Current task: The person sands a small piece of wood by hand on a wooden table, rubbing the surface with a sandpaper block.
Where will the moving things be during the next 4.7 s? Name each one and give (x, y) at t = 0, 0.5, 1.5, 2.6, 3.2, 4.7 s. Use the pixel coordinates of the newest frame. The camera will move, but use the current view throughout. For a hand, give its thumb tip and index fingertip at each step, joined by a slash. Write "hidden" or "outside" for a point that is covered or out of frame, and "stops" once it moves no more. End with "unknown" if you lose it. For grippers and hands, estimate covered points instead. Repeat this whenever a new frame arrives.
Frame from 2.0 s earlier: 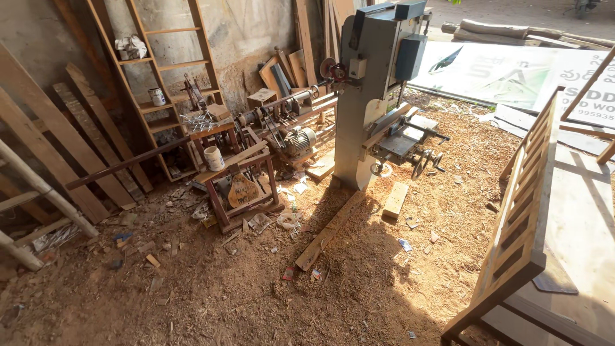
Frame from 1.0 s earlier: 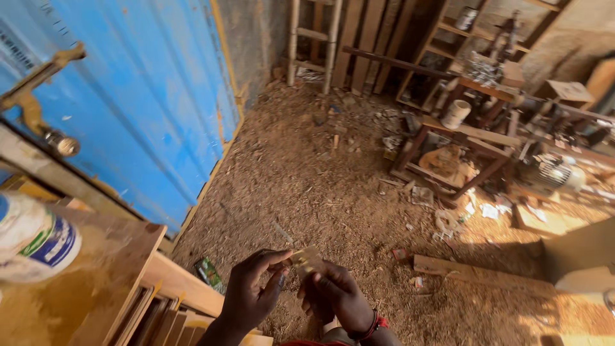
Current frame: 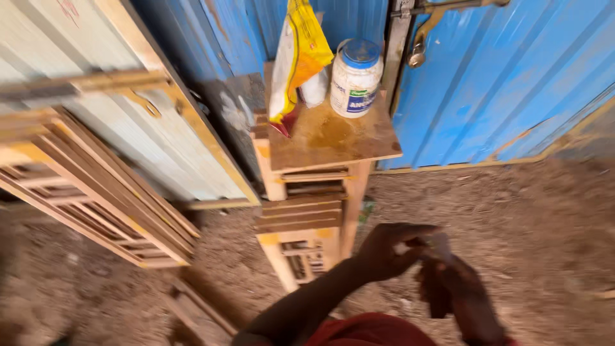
flat dark metal scraper: (437, 264) (417, 261) (329, 179) hidden (285, 183) (269, 185)
white glue jar with blue lid: (356, 79) (356, 79) (356, 79) (340, 99) (338, 95) (335, 92)
left hand: (425, 250)/(435, 226) (412, 245)/(416, 220) (307, 170)/(318, 162) (301, 160)/(287, 152) (307, 170)/(307, 160) (304, 167)/(304, 155)
right hand: (442, 261)/(426, 262) (424, 251)/(408, 246) (384, 129)/(375, 133) (335, 96)/(326, 70) (338, 95)/(335, 71) (335, 94)/(331, 71)

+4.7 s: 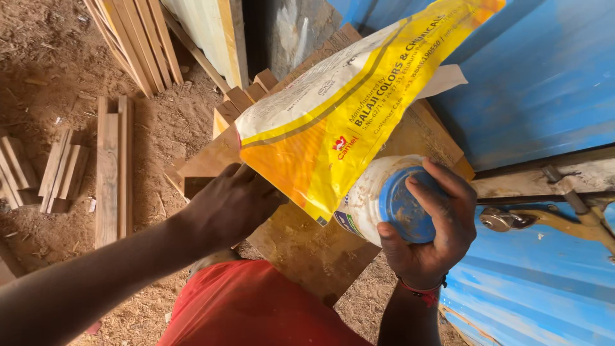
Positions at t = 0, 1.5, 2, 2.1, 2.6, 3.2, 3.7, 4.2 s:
flat dark metal scraper: (211, 187) (238, 195) (242, 196) (239, 199) (245, 174) (247, 195) (247, 184) (247, 186)
left hand: (270, 206)/(287, 191) (290, 214)/(300, 198) (292, 212)/(304, 194) (295, 213)/(305, 195) (296, 207)/(302, 194) (304, 211)/(312, 194) stops
right hand: (378, 220)/(414, 179) (387, 220)/(422, 179) (389, 213)/(424, 177) (389, 212)/(423, 179) (386, 218)/(420, 183) (387, 214)/(424, 177) (385, 215)/(418, 181) (384, 206)/(420, 174)

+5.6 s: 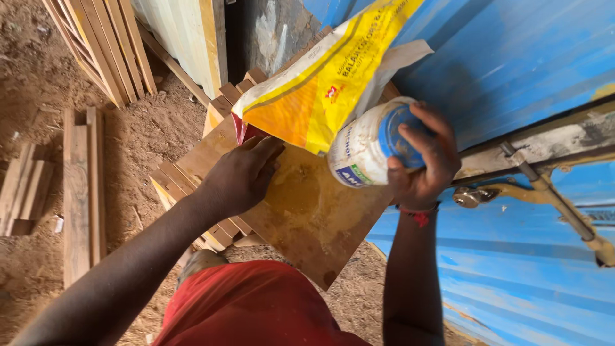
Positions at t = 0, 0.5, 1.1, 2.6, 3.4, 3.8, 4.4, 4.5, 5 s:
white glue jar with blue lid: (375, 144) (348, 138) stops
left hand: (275, 165)/(286, 144) (277, 166)/(284, 139) (271, 164)/(273, 136) (276, 166)/(275, 135) (276, 169)/(277, 137) stops
right hand: (389, 154)/(404, 123) (311, 191)/(291, 172) (304, 186)/(298, 178) (312, 182)/(298, 173) (311, 186)/(302, 180) (319, 180)/(308, 178) (325, 174)/(317, 176) (325, 168)/(319, 170) (306, 177)/(307, 162)

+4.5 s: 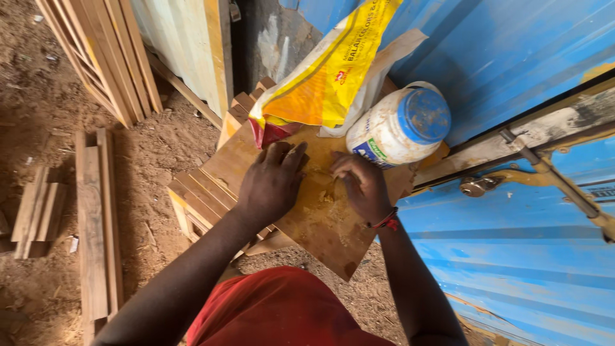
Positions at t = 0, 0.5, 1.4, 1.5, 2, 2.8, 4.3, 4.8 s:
yellow flake of dried glue: hidden hidden hidden hidden hidden (335, 194) (326, 202) (319, 202)
right hand: (344, 170)/(339, 172) (328, 179)/(329, 165) (344, 162)/(346, 159) (356, 152)/(357, 149) (367, 215)/(362, 209) (344, 187)/(337, 184) (316, 197)/(325, 189) (317, 201)/(320, 198)

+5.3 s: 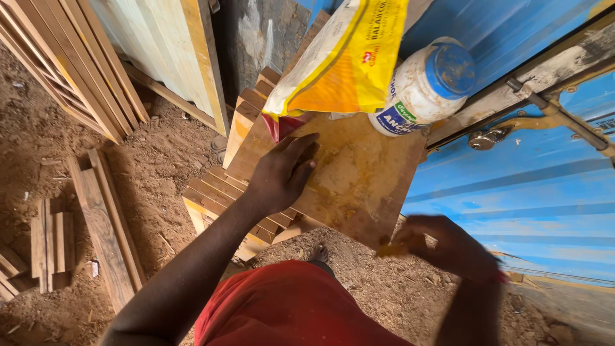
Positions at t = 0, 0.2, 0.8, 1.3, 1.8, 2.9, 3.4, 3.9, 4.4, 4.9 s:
yellow flake of dried glue: (391, 250) (387, 271) (372, 260) stops
right hand: (404, 250)/(398, 236) (410, 232)/(407, 212) (356, 162)/(365, 160) (378, 159)/(381, 159) (364, 177)/(362, 173) (358, 204)/(359, 189) (343, 227)/(354, 223) (339, 203)/(340, 197) (382, 199)/(383, 181) (349, 217)/(348, 194)

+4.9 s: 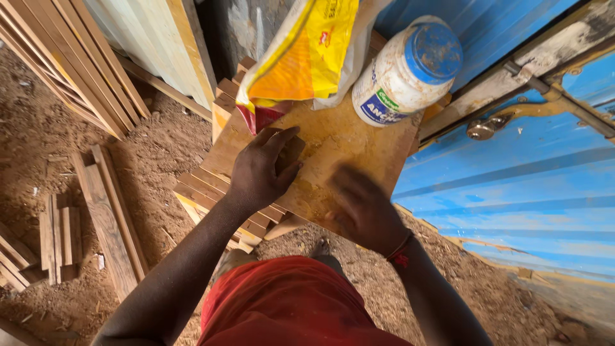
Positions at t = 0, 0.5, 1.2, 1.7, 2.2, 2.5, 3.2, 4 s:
yellow and white printed bag: (303, 56) (303, 56) (303, 56) (303, 56) (303, 56) (303, 56) (275, 38) outside
small white plastic bag: (354, 58) (354, 58) (354, 58) (354, 58) (354, 58) (354, 58) (331, 48) (310, 77)
left hand: (298, 167)/(295, 127) (296, 163)/(292, 125) (289, 167)/(286, 127) (293, 167)/(290, 126) (293, 169)/(290, 129) (293, 167)/(290, 128) (259, 137)/(216, 84) (312, 107)/(271, 53)
right hand: (334, 213)/(333, 189) (327, 147)/(327, 141) (321, 147)/(320, 140) (325, 146)/(323, 133) (324, 130)/(329, 126) (327, 124)/(334, 120) (311, 144)/(314, 122) (336, 116)/(338, 113)

